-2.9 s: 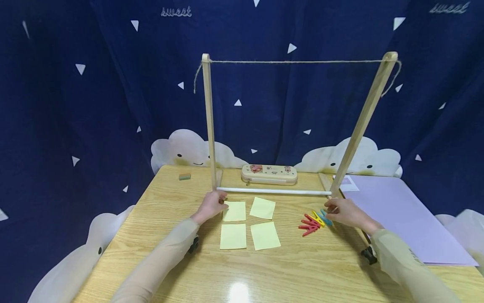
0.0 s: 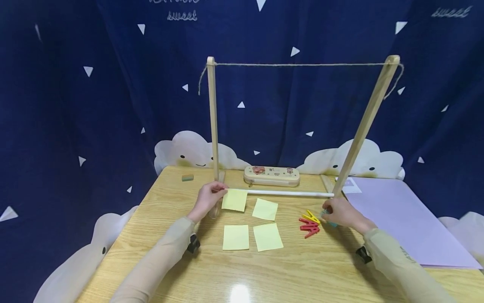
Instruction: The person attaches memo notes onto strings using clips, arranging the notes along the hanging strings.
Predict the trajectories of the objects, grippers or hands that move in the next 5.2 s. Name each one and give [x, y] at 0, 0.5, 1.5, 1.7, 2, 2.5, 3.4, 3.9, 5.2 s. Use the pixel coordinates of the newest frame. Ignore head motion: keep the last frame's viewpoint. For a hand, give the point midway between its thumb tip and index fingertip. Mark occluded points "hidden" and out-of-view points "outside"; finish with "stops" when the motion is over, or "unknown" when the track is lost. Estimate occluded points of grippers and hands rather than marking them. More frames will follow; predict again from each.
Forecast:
yellow memo note: [234, 199] [239, 181] [241, 120] [242, 108] [243, 101] [240, 96] [239, 93] [236, 91] [236, 89]
blue clothespin: [327, 218] [324, 204] [286, 115] [278, 92] [265, 60] [250, 49] [239, 60] [236, 63] [236, 66]
left hand: [230, 190] [233, 170] [230, 107] [231, 96] [232, 87] [229, 81] [227, 78] [225, 75] [225, 74]
right hand: [323, 213] [320, 199] [289, 110] [282, 86] [269, 54] [253, 39] [242, 50] [238, 54] [238, 57]

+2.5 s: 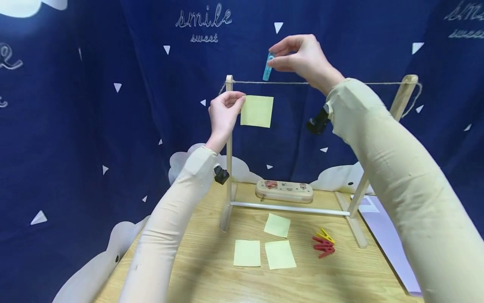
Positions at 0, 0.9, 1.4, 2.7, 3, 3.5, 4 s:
blue clothespin: [268, 67] [258, 78] [254, 80] stops
left hand: [247, 96] [245, 94] [243, 91] [243, 90] [242, 91] [240, 95] [236, 103]
right hand: [271, 59] [260, 68] [257, 71] [256, 74] [256, 74] [259, 72] [277, 77]

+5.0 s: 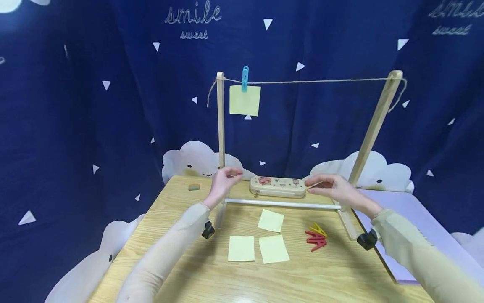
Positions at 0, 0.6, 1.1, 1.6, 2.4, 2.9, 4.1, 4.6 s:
left hand: [245, 174] [257, 198] [264, 205] [266, 210] [266, 212] [267, 212] [263, 208] [263, 207]
right hand: [309, 187] [315, 213] [318, 218] [318, 219] [317, 219] [317, 219] [316, 222] [314, 225]

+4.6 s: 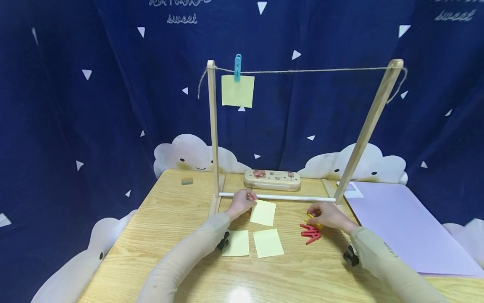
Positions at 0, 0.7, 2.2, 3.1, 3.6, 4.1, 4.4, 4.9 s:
yellow memo note: [263, 212] [264, 208] [282, 117] [274, 98] stops
yellow clothespin: [314, 221] [315, 219] [313, 118] [289, 58] [280, 57] [277, 61] [278, 64] [278, 67]
left hand: [258, 202] [259, 197] [272, 105] [263, 83] stops
right hand: [309, 219] [311, 216] [315, 111] [295, 50] [285, 51] [281, 54] [281, 57] [282, 60]

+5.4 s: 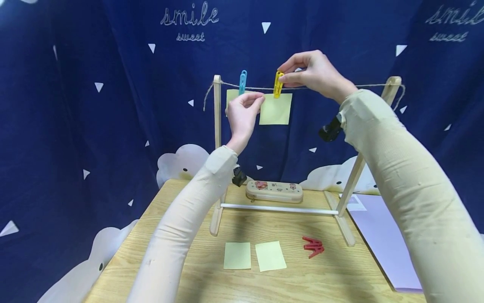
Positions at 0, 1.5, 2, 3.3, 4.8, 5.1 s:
left hand: [266, 96] [265, 95] [262, 100] [250, 163] [227, 242] [230, 245]
right hand: [282, 77] [281, 78] [286, 78] [316, 185] [315, 234] [313, 235]

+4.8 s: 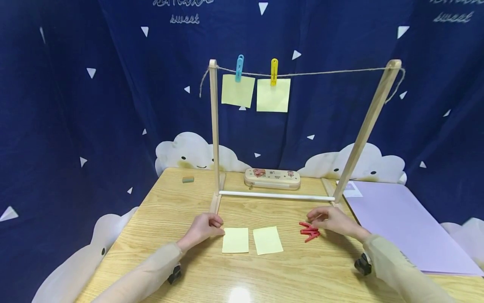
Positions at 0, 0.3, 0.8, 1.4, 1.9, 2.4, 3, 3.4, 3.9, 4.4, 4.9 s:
yellow memo note: [235, 240] [235, 240] [235, 240] [236, 240] [233, 237] [230, 233] [237, 222] [251, 204] [274, 171] [295, 138] [314, 110]
red clothespin: [308, 228] [308, 228] [307, 228] [307, 228] [306, 227] [305, 224] [307, 220] [311, 212] [318, 194] [339, 157] [356, 103]
left hand: [225, 229] [228, 231] [228, 232] [229, 233] [227, 230] [224, 224] [233, 210] [246, 191] [266, 158] [285, 124] [301, 97]
right hand: [311, 221] [309, 222] [309, 223] [308, 223] [309, 223] [303, 223] [303, 220] [306, 208] [316, 189] [338, 152] [359, 99]

